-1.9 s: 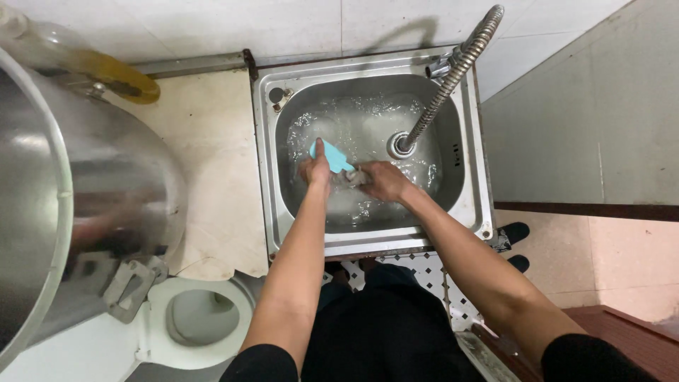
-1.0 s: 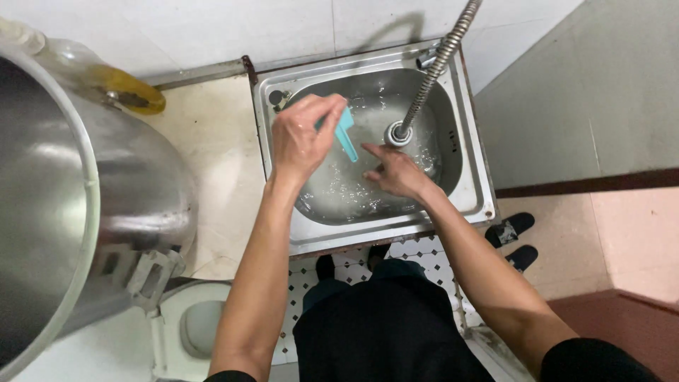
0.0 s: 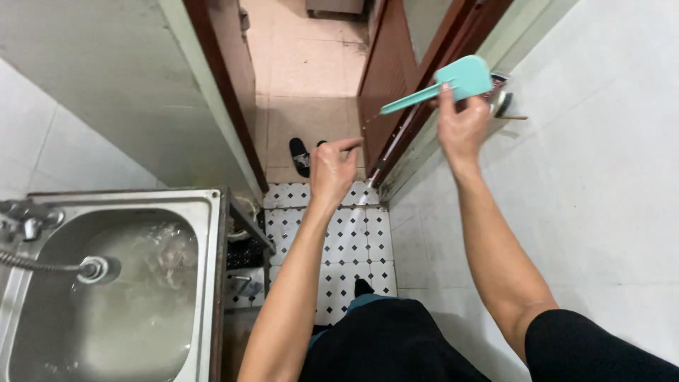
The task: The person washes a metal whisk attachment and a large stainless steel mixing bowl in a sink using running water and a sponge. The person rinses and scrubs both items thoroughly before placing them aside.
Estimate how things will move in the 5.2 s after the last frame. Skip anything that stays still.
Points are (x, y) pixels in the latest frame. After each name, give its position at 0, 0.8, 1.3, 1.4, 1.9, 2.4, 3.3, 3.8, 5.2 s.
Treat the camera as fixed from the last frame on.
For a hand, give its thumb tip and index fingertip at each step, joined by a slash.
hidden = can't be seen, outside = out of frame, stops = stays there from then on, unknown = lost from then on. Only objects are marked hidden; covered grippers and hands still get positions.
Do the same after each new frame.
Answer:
grey-white dishcloth: (173, 253) (173, 253) (173, 253) (176, 257) (189, 279) (187, 296) (17, 343) hidden outside
left hand: (355, 147)/(358, 137) (304, 161)/(299, 156) (217, 212)/(191, 195) (185, 241)/(160, 234) outside unknown
right hand: (447, 83)/(445, 86) (480, 87)/(482, 72) (237, 191)/(225, 181) (201, 238)/(187, 231) (188, 288)/(174, 281) (193, 301)/(179, 300) outside outside outside

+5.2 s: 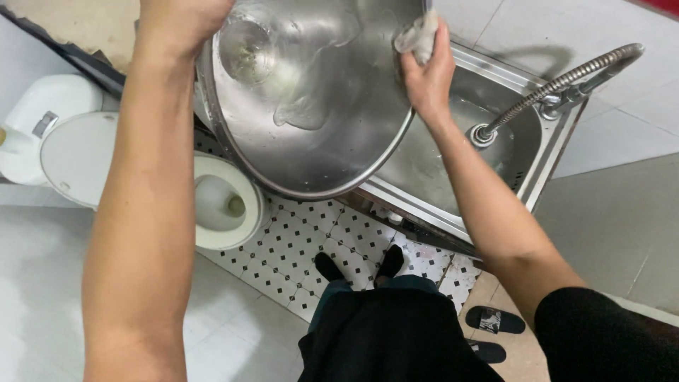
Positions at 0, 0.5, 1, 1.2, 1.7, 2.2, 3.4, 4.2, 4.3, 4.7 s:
grey-white dishcloth: (418, 37) (414, 36) (392, 90) (378, 146) (411, 160) (350, 47) hidden (282, 152) (281, 158) (272, 148)
large stainless steel mixing bowl: (308, 85) (298, 82) (317, 83) (321, 84) (324, 82) (311, 73) (303, 53) (286, 58) (272, 62) (246, 83)
right hand: (405, 45)/(427, 19) (401, 40)/(417, 21) (382, 95)/(397, 68) (374, 143)/(388, 128) (407, 166)/(407, 151) (342, 82)/(333, 43) (265, 141)/(255, 130) (306, 158)/(275, 140) (274, 162)/(262, 139) (288, 158)/(275, 152)

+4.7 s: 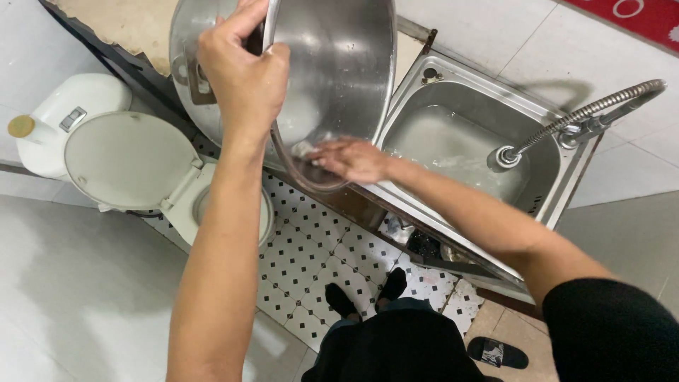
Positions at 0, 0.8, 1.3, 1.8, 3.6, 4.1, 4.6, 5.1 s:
grey-white dishcloth: (309, 152) (317, 101) (292, 105) (361, 63) (374, 58) (288, 116) (257, 63) (257, 63)
large stainless steel mixing bowl: (302, 85) (339, 59) (337, 59) hidden (349, 48) (349, 44) (326, 35) (320, 33)
left hand: (271, 47)/(275, 2) outside outside unknown
right hand: (322, 163)/(307, 158) (310, 125)/(300, 111) (291, 125)/(283, 98) (347, 100)/(342, 77) (378, 90)/(357, 69) (277, 126)/(274, 119) (259, 91)/(244, 54) (255, 97)/(250, 60)

